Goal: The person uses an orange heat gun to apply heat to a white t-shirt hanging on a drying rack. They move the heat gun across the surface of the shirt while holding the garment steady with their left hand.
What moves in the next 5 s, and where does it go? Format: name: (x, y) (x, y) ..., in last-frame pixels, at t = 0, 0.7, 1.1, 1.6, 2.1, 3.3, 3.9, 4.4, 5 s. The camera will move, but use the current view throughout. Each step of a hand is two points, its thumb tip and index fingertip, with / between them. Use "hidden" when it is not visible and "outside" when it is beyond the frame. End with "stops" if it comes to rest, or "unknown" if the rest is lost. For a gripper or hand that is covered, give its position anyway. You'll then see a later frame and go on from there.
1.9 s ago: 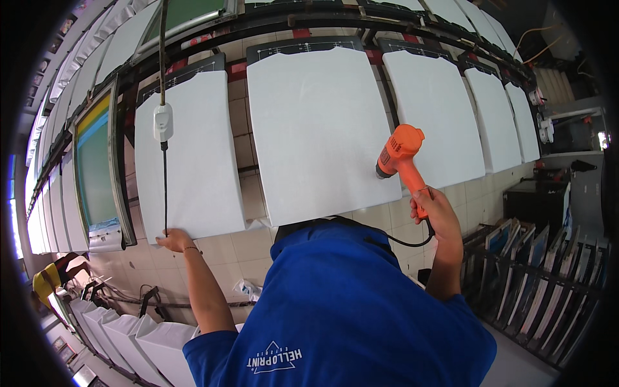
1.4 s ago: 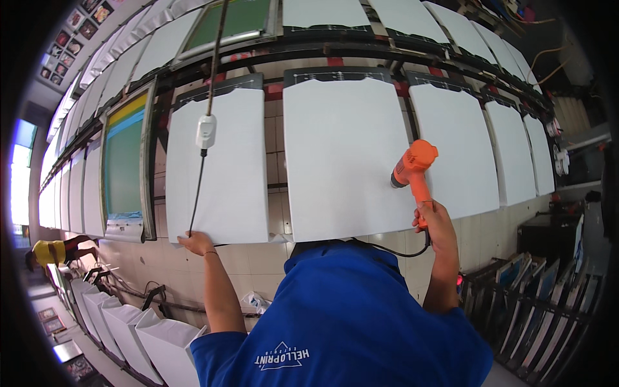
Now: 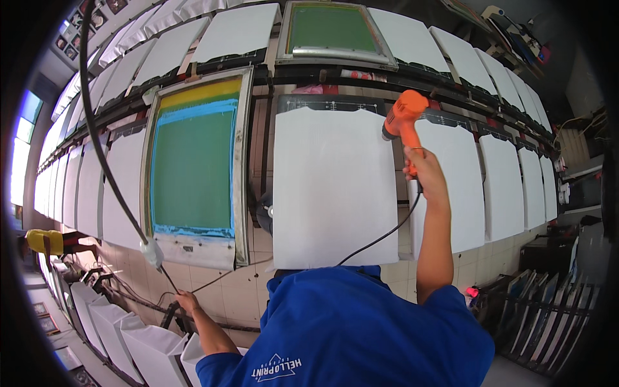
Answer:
orange heat gun: (405, 118) (362, 111) (369, 120) (383, 118) (387, 131) (392, 156) (371, 149) (359, 131) (344, 119)
power cord with white socket: (152, 253) (241, 258) (257, 248) (261, 235) (269, 228) (276, 214) (283, 211) (301, 218) (286, 236)
left hand: (179, 289)/(181, 293) (236, 286)/(236, 290) (243, 287)/(244, 288) (250, 284)/(253, 286) (253, 285)/(256, 286) (250, 301)/(254, 300) (255, 307)/(256, 307) (258, 317)/(262, 315) (267, 328)/(272, 318)
right hand: (407, 148)/(405, 155) (367, 135)/(370, 144) (379, 142)/(381, 151) (389, 143)/(389, 151) (391, 159)/(392, 168) (396, 188)/(396, 196) (378, 180)/(379, 186) (366, 158)/(368, 167) (350, 147)/(352, 156)

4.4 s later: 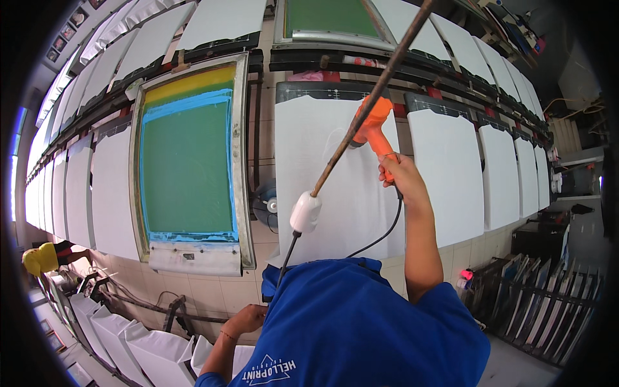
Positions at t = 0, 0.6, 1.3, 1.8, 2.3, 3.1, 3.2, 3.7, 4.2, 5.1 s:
orange heat gun: (373, 126) (357, 112) (339, 126) (319, 119) (304, 106) (321, 129) (317, 132) (319, 140) (313, 166) (353, 160)
power cord with white socket: (306, 213) (291, 233) (295, 243) (302, 239) (306, 235) (302, 241) (300, 237) (299, 236) (287, 235) (283, 236)
left hand: (268, 318)/(272, 316) (279, 329)/(282, 319) (281, 324)/(283, 314) stops
right hand: (382, 155)/(381, 164) (364, 143)/(365, 151) (355, 161)/(358, 167) (338, 152)/(341, 159) (322, 137)/(325, 144) (343, 160)/(344, 167) (335, 167)/(337, 173) (334, 181)/(337, 184) (335, 205)/(333, 207) (365, 200)/(361, 203)

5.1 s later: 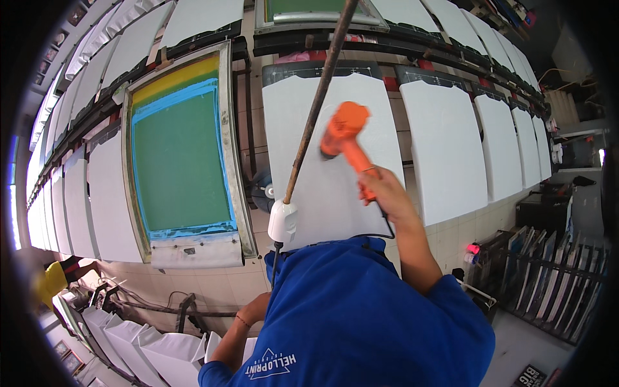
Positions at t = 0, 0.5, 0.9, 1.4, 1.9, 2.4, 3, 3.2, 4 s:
orange heat gun: (345, 134) (364, 138) (402, 139) (306, 158) (416, 157) (308, 167) (415, 164) (363, 165) (421, 173)
power cord with white socket: (282, 221) (281, 227) (279, 241) (218, 234) (219, 204) (198, 190) (190, 187) (200, 190) (200, 181)
left hand: (287, 310)/(288, 297) (291, 314)/(292, 301) (294, 320)/(292, 310) (233, 281)/(238, 281) (213, 264)/(217, 264) stops
right hand: (361, 174)/(358, 178) (378, 176)/(375, 180) (408, 175)/(402, 181) (330, 195)/(329, 200) (417, 186)/(412, 191) (334, 206)/(332, 209) (416, 197)/(411, 200) (377, 206)/(373, 210) (423, 208)/(418, 210)

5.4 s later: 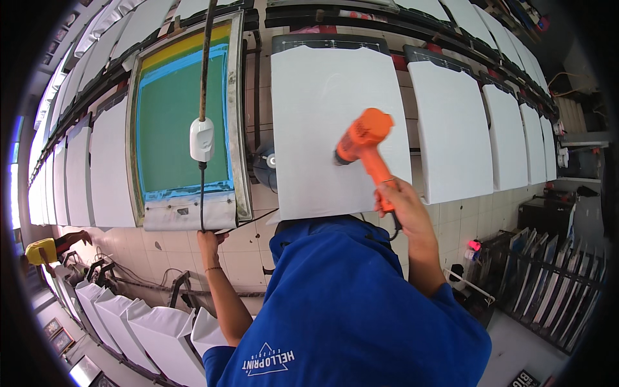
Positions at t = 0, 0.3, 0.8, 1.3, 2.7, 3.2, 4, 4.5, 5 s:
orange heat gun: (366, 139) (319, 140) (321, 150) (340, 145) (379, 144) (390, 147) (403, 158) (409, 149) (419, 159)
power cord with white socket: (202, 139) (204, 137) (208, 138) (209, 138) (201, 141) (198, 144) (195, 142) (199, 145) (203, 160)
right hand: (382, 184)/(377, 188) (341, 184)/(338, 189) (347, 196)/(345, 198) (362, 194)/(359, 196) (398, 186)/(395, 190) (406, 191)/(402, 195) (416, 199)/(412, 201) (414, 189)/(409, 193) (422, 196)/(416, 201)

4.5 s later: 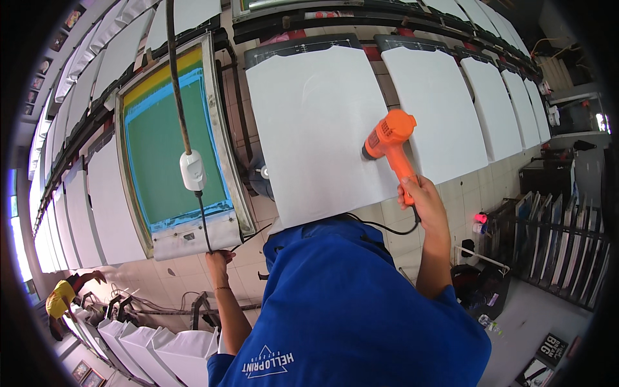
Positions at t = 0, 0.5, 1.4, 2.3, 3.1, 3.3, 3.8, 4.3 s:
orange heat gun: (392, 139) (404, 147) (397, 123) (296, 141) (375, 89) (328, 108) (273, 150) (107, 275)
power cord with white socket: (192, 170) (197, 182) (201, 187) (220, 174) (237, 183) (246, 204) (149, 248) (48, 284)
left hand: (217, 250)/(225, 249) (218, 247)/(223, 244) (219, 248)/(223, 246) (222, 242)/(223, 238) (233, 271)/(240, 274) (232, 287)/(242, 294) (185, 323)/(187, 326) (100, 328)/(104, 329)
right hand: (403, 178)/(400, 182) (412, 183)/(408, 188) (401, 160)/(398, 166) (324, 178)/(323, 180) (384, 123)/(380, 129) (361, 130)/(358, 139) (263, 184)/(266, 179) (132, 304)/(132, 293)

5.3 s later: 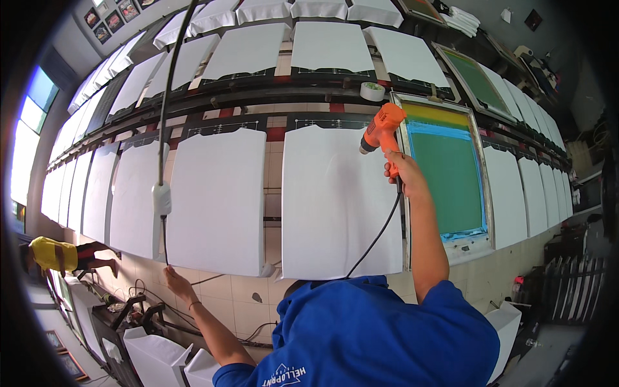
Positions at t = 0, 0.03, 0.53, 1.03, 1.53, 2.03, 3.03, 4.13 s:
orange heat gun: (384, 131) (384, 131) (327, 130) (309, 128) (310, 138) (324, 137) (310, 150) (338, 137)
power cord with white socket: (161, 198) (164, 191) (135, 181) (182, 154) (198, 153) (203, 125) stops
left hand: (169, 267)/(173, 271) (171, 265)/(175, 268) (151, 258)/(151, 260) (162, 245)/(159, 243) (168, 240)/(165, 238) (180, 255)/(180, 255) (278, 355)/(278, 359) (266, 236)/(268, 238)
right hand: (389, 150)/(385, 159) (387, 151)/(384, 159) (337, 156)/(338, 162) (319, 152)/(323, 161) (324, 162)/(329, 169) (337, 161)/(342, 169) (325, 178)/(329, 185) (352, 161)/(354, 170)

